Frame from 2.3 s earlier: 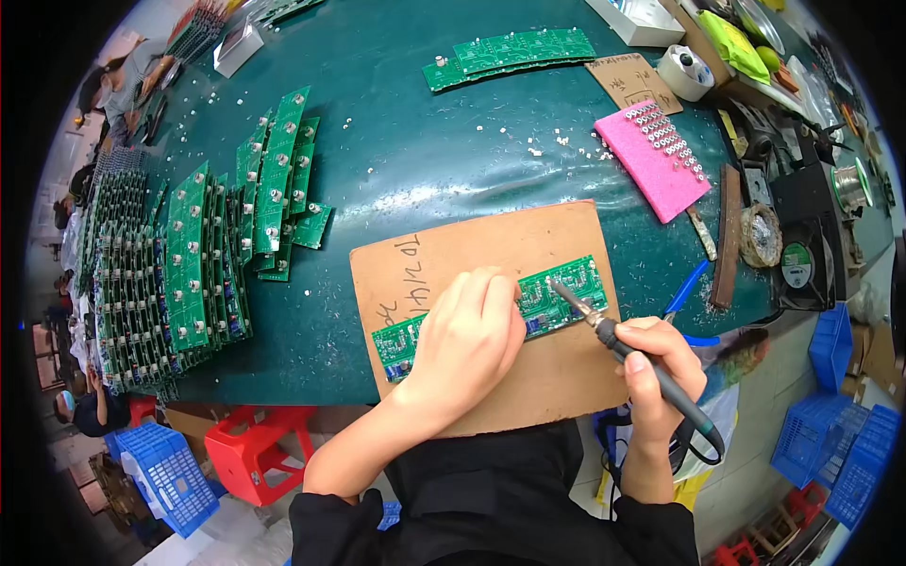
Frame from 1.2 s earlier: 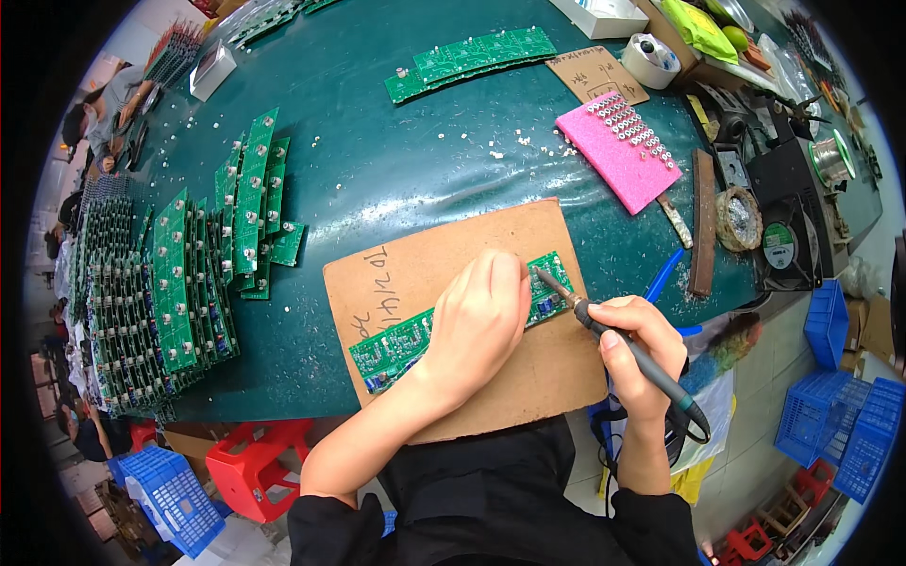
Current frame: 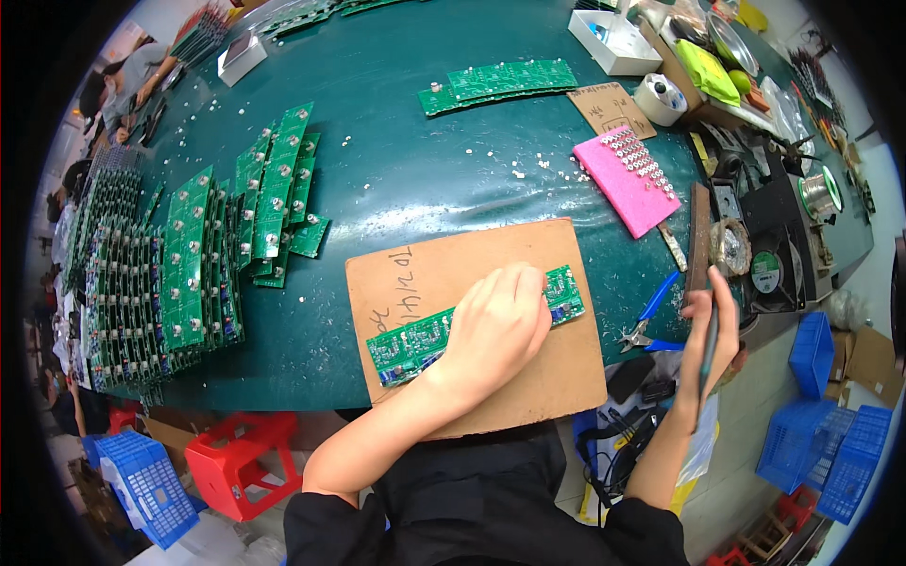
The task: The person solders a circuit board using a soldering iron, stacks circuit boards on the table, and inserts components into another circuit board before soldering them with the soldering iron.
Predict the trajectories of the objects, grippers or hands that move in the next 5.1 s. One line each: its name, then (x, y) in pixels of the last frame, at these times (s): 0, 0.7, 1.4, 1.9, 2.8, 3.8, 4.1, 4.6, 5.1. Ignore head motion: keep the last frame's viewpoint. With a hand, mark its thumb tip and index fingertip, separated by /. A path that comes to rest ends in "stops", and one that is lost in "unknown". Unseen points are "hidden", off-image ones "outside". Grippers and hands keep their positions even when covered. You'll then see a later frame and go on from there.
soldering iron: (711, 318) (665, 318) (673, 324) (690, 285) (739, 239) hidden hidden hidden hidden
long green circuit board strip: (477, 324) (471, 351) (443, 357) (370, 252) (259, 188) (250, 183) stops
short stack of green circuit boards: (198, 262) (198, 262) (198, 262) (198, 262) (198, 262) (193, 254) (194, 213) (192, 153) (186, 127)
left hand: (534, 296)/(536, 286) (344, 359)/(338, 355) (336, 349)/(325, 344) (268, 358)/(258, 371) (284, 250)/(277, 241) (227, 335)/(239, 323) (224, 285)/(238, 271) (215, 205)/(225, 191) (204, 167)/(207, 151)
right hand: (703, 294)/(708, 276) (588, 346)/(637, 325) (578, 362)/(637, 346) (682, 276)/(709, 257) (748, 269)/(745, 253) (232, 306)/(190, 307) (233, 250)/(188, 252) (217, 178)/(185, 174) (209, 161)/(180, 145)

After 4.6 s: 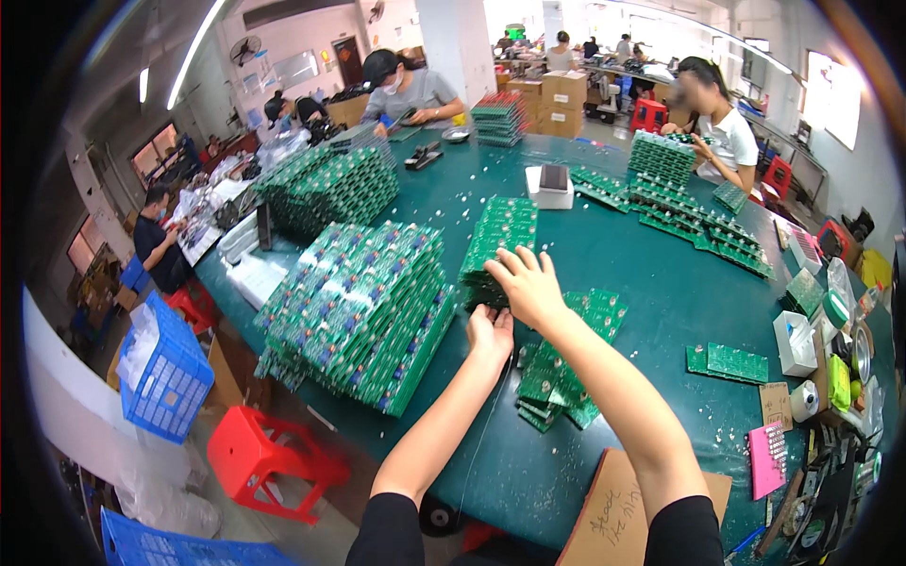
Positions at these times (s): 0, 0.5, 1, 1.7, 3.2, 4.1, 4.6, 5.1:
short stack of green circuit boards: (498, 248) (499, 216) (497, 203) (485, 174) stops
tall stack of green circuit boards: (379, 318) (379, 318) (379, 318) (379, 318) (393, 313) (403, 303) (413, 301) (471, 269)
left hand: (478, 300)/(491, 297) (485, 260)/(498, 252) (486, 240)/(502, 223) (503, 269)/(521, 250) (371, 389)/(379, 391) (364, 361)/(378, 347) unknown
right hand: (511, 291)/(489, 263) (498, 263)/(484, 226) (511, 259)/(491, 229) (452, 264)/(433, 227) (372, 362)/(336, 318) (453, 318)/(454, 315) (451, 329)/(468, 319) (506, 289)/(517, 287)

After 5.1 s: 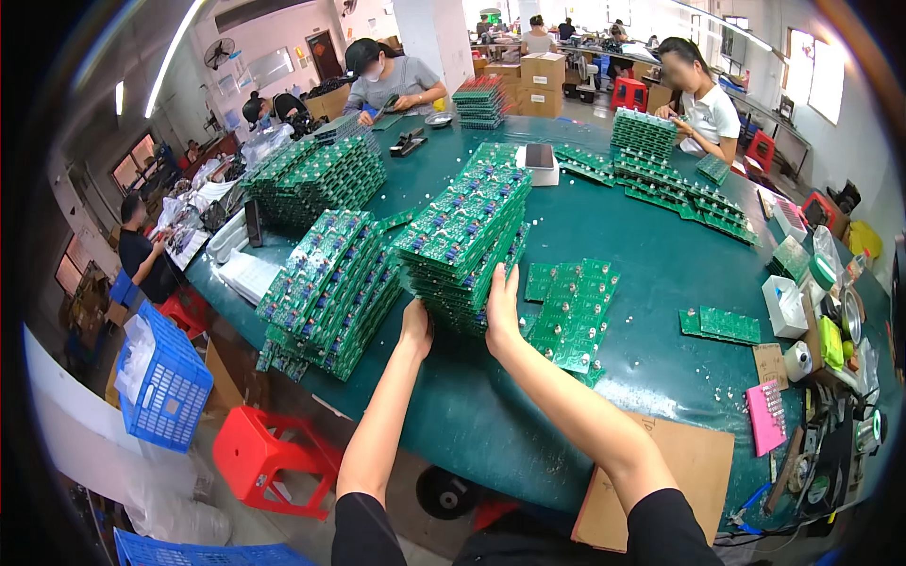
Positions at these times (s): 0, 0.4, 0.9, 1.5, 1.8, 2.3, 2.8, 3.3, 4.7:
tall stack of green circuit boards: (464, 248) (494, 218) (507, 226) (516, 201) (507, 195) (500, 184) stops
left hand: (425, 290)/(443, 282) (457, 260)/(473, 258) (464, 260)/(482, 256) (482, 234)/(497, 234) (474, 231)/(491, 227) (468, 217)/(482, 212) (466, 214)/(480, 210) (440, 228)/(459, 239) (461, 293)/(476, 308)
right hand: (501, 264)/(510, 263) (529, 234)/(538, 239) (539, 241)/(546, 246) (552, 213)/(556, 218) (542, 204)/(544, 212) (533, 192)/(538, 198) (530, 188)/(540, 196) (551, 181)/(556, 192) (675, 222)/(689, 215)

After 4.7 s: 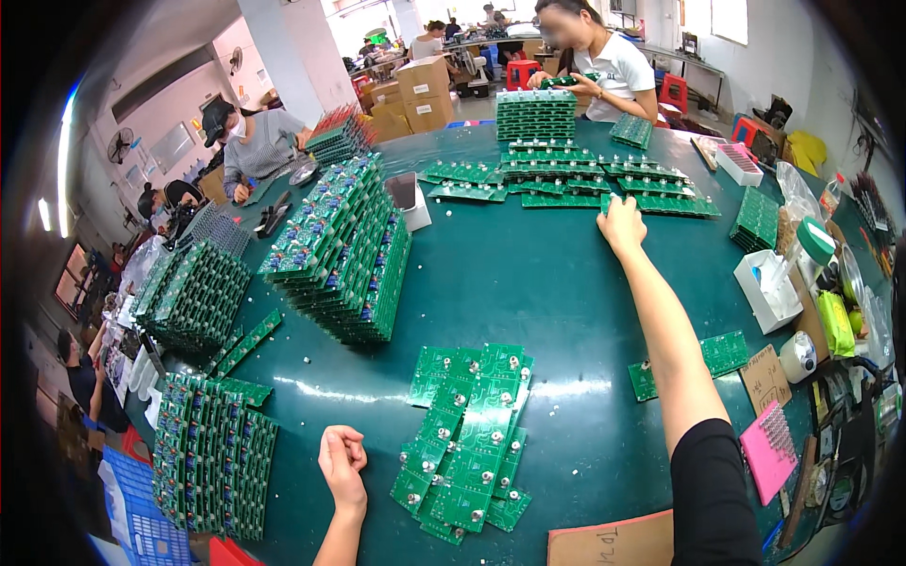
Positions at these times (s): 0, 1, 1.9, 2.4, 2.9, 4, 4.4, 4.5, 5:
long green circuit board strip: (484, 436) (501, 403) (334, 439) (343, 448) stops
loose pile of green circuit board strips: (464, 436) (477, 419) (329, 443) (340, 451) stops
small square green circuit board: (607, 205) (616, 236) (673, 526) (629, 562) outside outside outside outside outside
small square green circuit board: (508, 509) (508, 509) (508, 509) (421, 471) (412, 473) stops
thin solder wire: hidden hidden hidden (313, 549) (313, 549) outside outside outside hidden
left hand: (328, 430)/(354, 438) (497, 466)/(481, 428) (412, 439)/(411, 418) (428, 474)/(418, 471) (230, 418)/(238, 409) outside outside outside outside
right hand: (600, 216)/(616, 201) (623, 252)/(642, 231) (682, 549)/(701, 524) outside/(657, 561) outside outside outside outside (823, 518)/(824, 498)

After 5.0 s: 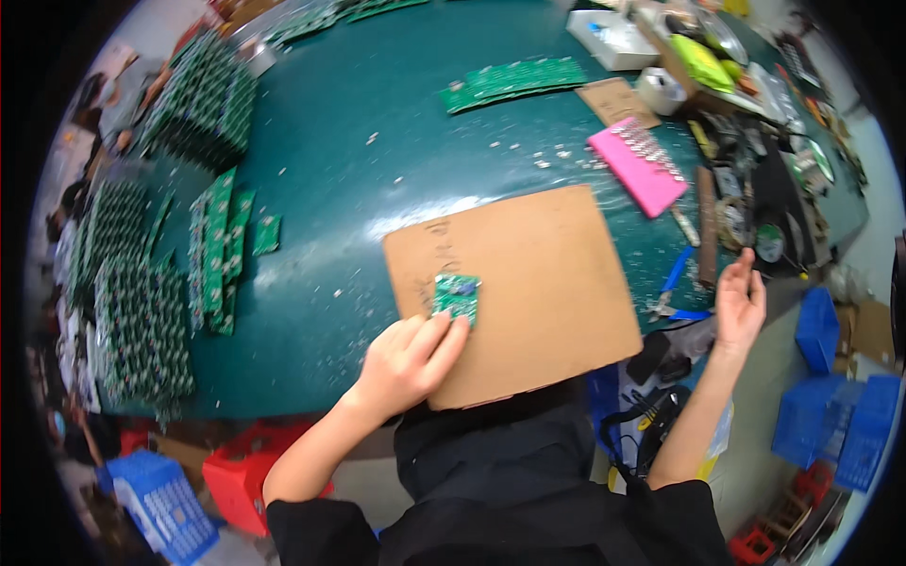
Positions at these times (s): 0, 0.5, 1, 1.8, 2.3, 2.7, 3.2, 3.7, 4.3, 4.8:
soldering iron: (750, 226) (750, 228) (619, 272) (525, 278) (534, 276) (552, 284) (551, 283) (555, 284) (518, 265) (581, 270)
small square green circuit board: (456, 299) (449, 299) (450, 297) (463, 314) (493, 309) (494, 315) (480, 300) (476, 300) (375, 299) (441, 333)
left hand: (441, 342)/(457, 320) (444, 337)/(457, 317) (399, 318)/(399, 306) (403, 312)/(413, 302) (483, 328)/(485, 315) (486, 323)/(487, 306) (482, 327)/(480, 296) (479, 326)/(492, 286) (337, 273)/(388, 262) (396, 297)/(462, 300)
right hand: (757, 275)/(750, 252) (785, 267)/(772, 259) (591, 345)/(599, 331) (485, 335)/(497, 315) (502, 330)/(511, 312) (509, 338)/(520, 324) (515, 337)/(519, 324) (521, 339)/(524, 324) (479, 323)/(487, 306) (487, 330)/(524, 320)

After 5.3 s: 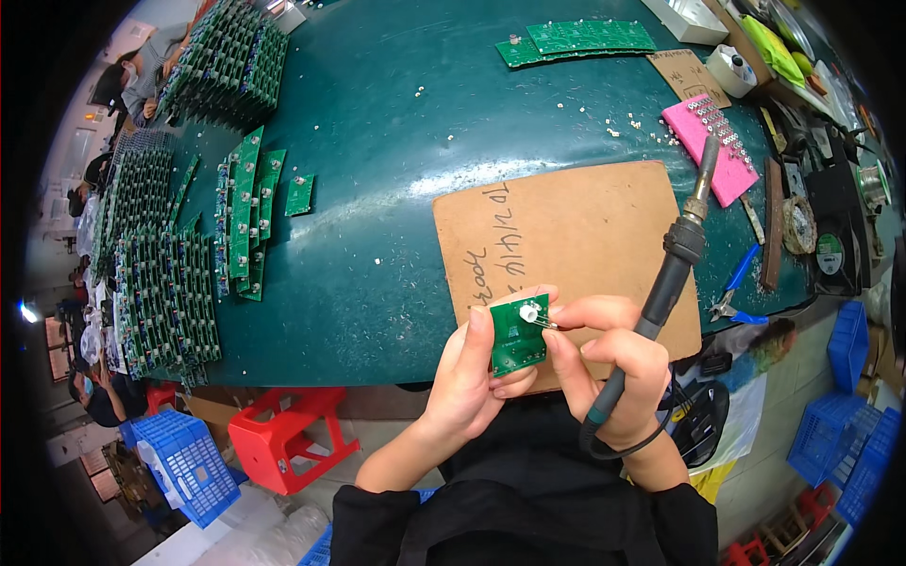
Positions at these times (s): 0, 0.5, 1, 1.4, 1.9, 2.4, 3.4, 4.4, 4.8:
soldering iron: (668, 283) (671, 283) (653, 291) (667, 297) (725, 300) (728, 310) (716, 299) (693, 279) (694, 278)
small square green circuit board: (518, 334) (531, 331) (559, 321) (563, 332) (572, 334) (570, 334) (567, 328) (566, 319) hidden
small metal component with wire legs: (549, 324) (553, 329) (542, 342) (556, 360) (577, 367) (569, 373) (580, 361) (587, 346) (590, 345)
left hand: (467, 293)/(542, 290) (507, 352)/(531, 276) (504, 351)/(543, 281) (498, 339)/(556, 280) (505, 348)/(578, 270) (503, 352)/(573, 271) (513, 361)/(557, 263) (529, 353)/(547, 259) unknown
right hand: (544, 338)/(587, 344) (547, 341)/(598, 345) (551, 350)/(580, 362) (563, 364)/(608, 375) (583, 369)/(629, 392) (581, 382)/(629, 403) (578, 370)/(630, 386) (590, 347)/(646, 344) (593, 348)/(649, 345)

